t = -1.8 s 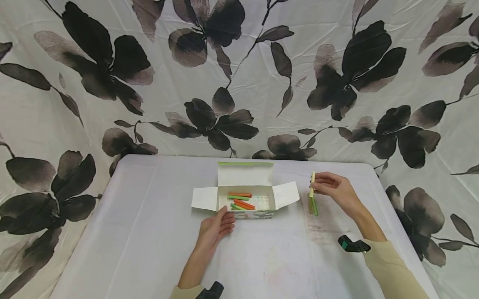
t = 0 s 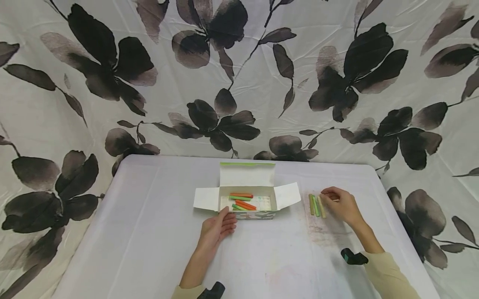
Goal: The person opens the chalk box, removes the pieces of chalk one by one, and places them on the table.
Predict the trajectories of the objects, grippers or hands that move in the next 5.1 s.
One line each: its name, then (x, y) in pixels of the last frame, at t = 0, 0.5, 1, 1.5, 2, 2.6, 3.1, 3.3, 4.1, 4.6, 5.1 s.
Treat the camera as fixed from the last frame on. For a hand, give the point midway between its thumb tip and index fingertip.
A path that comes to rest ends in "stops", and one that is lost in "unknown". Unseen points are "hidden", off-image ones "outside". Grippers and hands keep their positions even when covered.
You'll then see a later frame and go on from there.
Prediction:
orange chalk: (245, 204) (245, 204) (245, 204) (245, 204) (245, 204) (246, 204) (245, 204) (244, 201) (271, 182) (297, 176) (316, 185)
right hand: (313, 193) (302, 180) (280, 177) (257, 188) (244, 199) (242, 204) (242, 205) (242, 203) (266, 189) (290, 182) (308, 190)

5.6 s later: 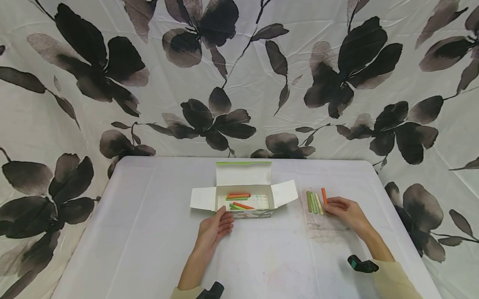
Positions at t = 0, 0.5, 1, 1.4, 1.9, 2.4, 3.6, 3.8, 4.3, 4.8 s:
orange chalk: (242, 205) (242, 205) (242, 205) (242, 205) (242, 205) (242, 205) (241, 205) (241, 205) (243, 201) (258, 187)
right hand: (317, 202) (318, 208) (316, 199) (308, 185) (289, 175) (263, 181) (239, 205) (239, 206) (239, 201) (252, 190)

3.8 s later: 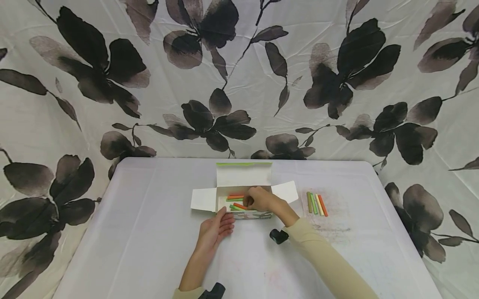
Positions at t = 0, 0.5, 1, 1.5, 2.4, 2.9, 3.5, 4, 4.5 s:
orange chalk: (242, 206) (244, 201) (258, 188) (281, 178) (319, 184) (329, 198) (326, 205) stops
right hand: (240, 207) (239, 202) (252, 191) (274, 181) (311, 187) (321, 200) (319, 206) (317, 192) (300, 179)

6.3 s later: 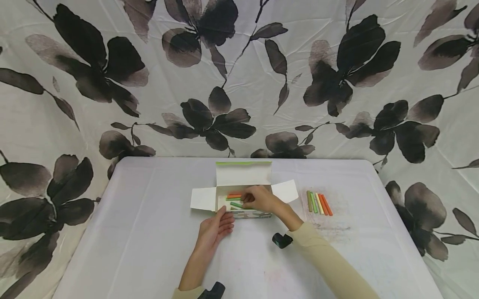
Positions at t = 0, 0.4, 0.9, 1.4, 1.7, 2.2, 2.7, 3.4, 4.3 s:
bright green chalk: (239, 205) (238, 206) (239, 205) (249, 196) (258, 191) (277, 191) (299, 195) (316, 217) (314, 224)
right hand: (236, 203) (237, 206) (236, 205) (242, 197) (252, 193) (270, 193) (291, 198) (308, 215) (306, 224)

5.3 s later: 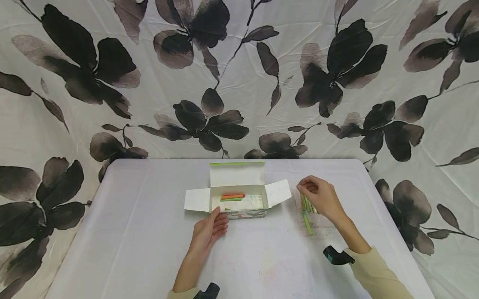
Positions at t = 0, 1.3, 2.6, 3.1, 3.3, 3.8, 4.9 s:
olive green chalk: (231, 209) (231, 209) (236, 209) (237, 207) (240, 203) (252, 193) (290, 194)
right hand: (291, 186) (235, 196) (227, 212) (228, 207) (228, 200) (241, 191) (281, 192)

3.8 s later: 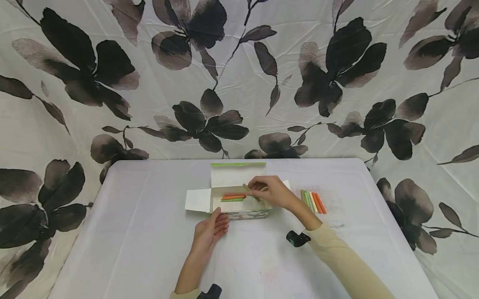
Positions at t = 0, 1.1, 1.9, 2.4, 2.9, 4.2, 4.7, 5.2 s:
olive green chalk: (251, 193) (290, 194) (312, 215) (315, 225) stops
right hand: (241, 191) (281, 192) (303, 209) (305, 218) (305, 217) (272, 181) (252, 183) (235, 192)

